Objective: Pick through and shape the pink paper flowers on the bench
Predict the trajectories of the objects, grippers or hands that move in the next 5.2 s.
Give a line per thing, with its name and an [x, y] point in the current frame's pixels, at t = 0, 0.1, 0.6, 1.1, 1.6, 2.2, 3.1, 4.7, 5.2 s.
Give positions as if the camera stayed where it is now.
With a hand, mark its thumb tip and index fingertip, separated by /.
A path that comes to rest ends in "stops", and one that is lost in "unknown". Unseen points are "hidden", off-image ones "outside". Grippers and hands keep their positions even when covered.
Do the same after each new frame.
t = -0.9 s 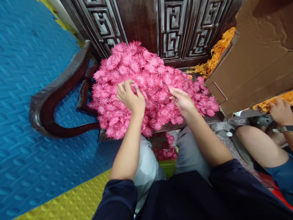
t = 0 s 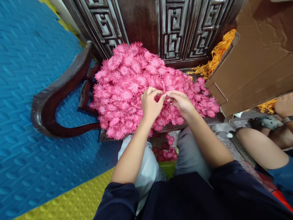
pink paper flower: [164, 90] [164, 92] [168, 91] [165, 92] [166, 94] [182, 82] hidden hidden hidden
left hand: [163, 94]/[163, 95] [163, 94]/[163, 96] [141, 88]/[137, 86] [165, 94]/[164, 94] [162, 92]/[162, 94] [146, 89]/[142, 84] [162, 95]/[163, 93] [166, 97]/[168, 97] [166, 97]/[168, 97]
right hand: [167, 94]/[166, 93] [167, 94]/[166, 93] [173, 90]/[172, 90] [168, 93]/[167, 92] [169, 92]/[168, 92] [182, 81]/[180, 81] [201, 97]/[202, 96] unknown

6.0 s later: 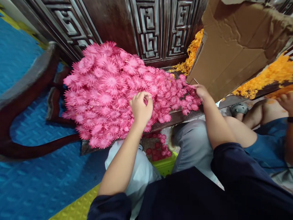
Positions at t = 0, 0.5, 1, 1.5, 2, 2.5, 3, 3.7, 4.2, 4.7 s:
pink paper flower: [190, 88] [169, 100] [160, 97] [156, 96] [153, 94] [155, 94] [152, 96] [153, 95] [156, 96] [151, 95]
left hand: [149, 98]/[151, 98] [167, 102]/[165, 99] [155, 96]/[155, 100] [151, 94]/[147, 91] [154, 94]/[151, 92] [147, 94]/[150, 95] [143, 93]/[147, 95] [148, 95]/[151, 98] [161, 99]/[156, 96] [148, 96]/[148, 97]
right hand: [194, 90]/[190, 87] [172, 102]/[167, 99] [165, 94]/[165, 98] [160, 95]/[160, 95] [156, 93]/[156, 93] [159, 89]/[160, 93] [155, 90]/[159, 95] [155, 96]/[153, 90] [154, 94]/[157, 95] [153, 95]/[156, 99]

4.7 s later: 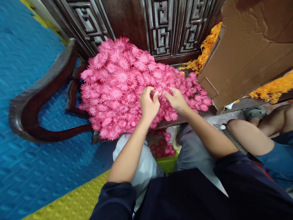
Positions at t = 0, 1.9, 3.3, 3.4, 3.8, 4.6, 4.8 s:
pink paper flower: hidden hidden [181, 70] [174, 66] [139, 50] hidden hidden
left hand: [156, 93]/[156, 94] [168, 101]/[170, 103] [164, 101]/[167, 104] [163, 101]/[166, 102] [161, 102]/[163, 99] [120, 95]/[103, 89] [122, 82]/[108, 78]
right hand: [162, 92]/[164, 96] [183, 97]/[183, 98] [187, 70]/[186, 77] unknown

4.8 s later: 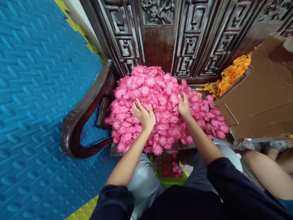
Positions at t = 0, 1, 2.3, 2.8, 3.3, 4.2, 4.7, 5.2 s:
bunch of pink paper flowers: hidden hidden [162, 127] [166, 111] [147, 70] hidden hidden hidden
bunch of pink paper flowers: hidden hidden hidden hidden hidden [159, 98] [155, 72] [153, 86]
left hand: [150, 105]/[137, 100] [143, 112]/[142, 102] unknown
right hand: [179, 96]/[181, 92] [177, 82]/[175, 83] [171, 124]/[182, 117] [179, 111]/[180, 106] [154, 77]/[156, 65] [163, 98]/[161, 93] [164, 75]/[164, 73] unknown

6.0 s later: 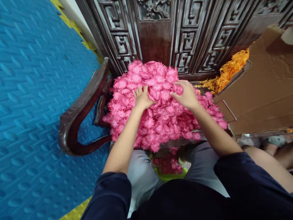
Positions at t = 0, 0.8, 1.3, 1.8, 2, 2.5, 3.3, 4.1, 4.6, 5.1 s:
pink paper flower: hidden hidden [189, 98] [192, 89] [191, 88] [152, 77] hidden hidden hidden hidden
bunch of pink paper flowers: hidden hidden hidden hidden hidden hidden hidden [143, 119] [144, 47] [155, 64]
left hand: [155, 101]/[147, 85] [157, 105]/[145, 89] [159, 109]/[147, 90] [151, 112]/[142, 99] [151, 117]/[144, 108] [138, 119]/[131, 113] [130, 118]/[128, 114] [114, 124]/[110, 120] [125, 119]/[123, 117] [133, 116]/[133, 114]
right hand: [171, 94]/[173, 86] [174, 113]/[174, 114] [186, 99]/[189, 96] [195, 94]/[197, 97] [194, 92]/[196, 95] [157, 75]/[159, 73] [148, 144]/[141, 135] [149, 112]/[142, 109] [148, 61]/[148, 53] [149, 64]/[152, 55]

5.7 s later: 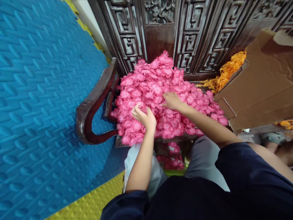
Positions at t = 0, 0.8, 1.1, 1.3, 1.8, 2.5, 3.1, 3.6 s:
bunch of pink paper flowers: hidden hidden [138, 109] [136, 107] [148, 41] [155, 71] [159, 71] [159, 71]
left hand: [147, 110]/[142, 104] [132, 112]/[128, 110] [131, 113]/[125, 110] [148, 115]/[143, 113] [146, 115]/[143, 112] [138, 114]/[133, 111] [139, 112]/[136, 108] [163, 110]/[164, 108]
right hand: [161, 104]/[162, 96] [134, 114]/[127, 109] [136, 116]/[132, 114] [135, 108]/[131, 106] [154, 45]/[153, 28] [153, 84]/[156, 74] [169, 93]/[166, 93] [170, 158]/[170, 158]

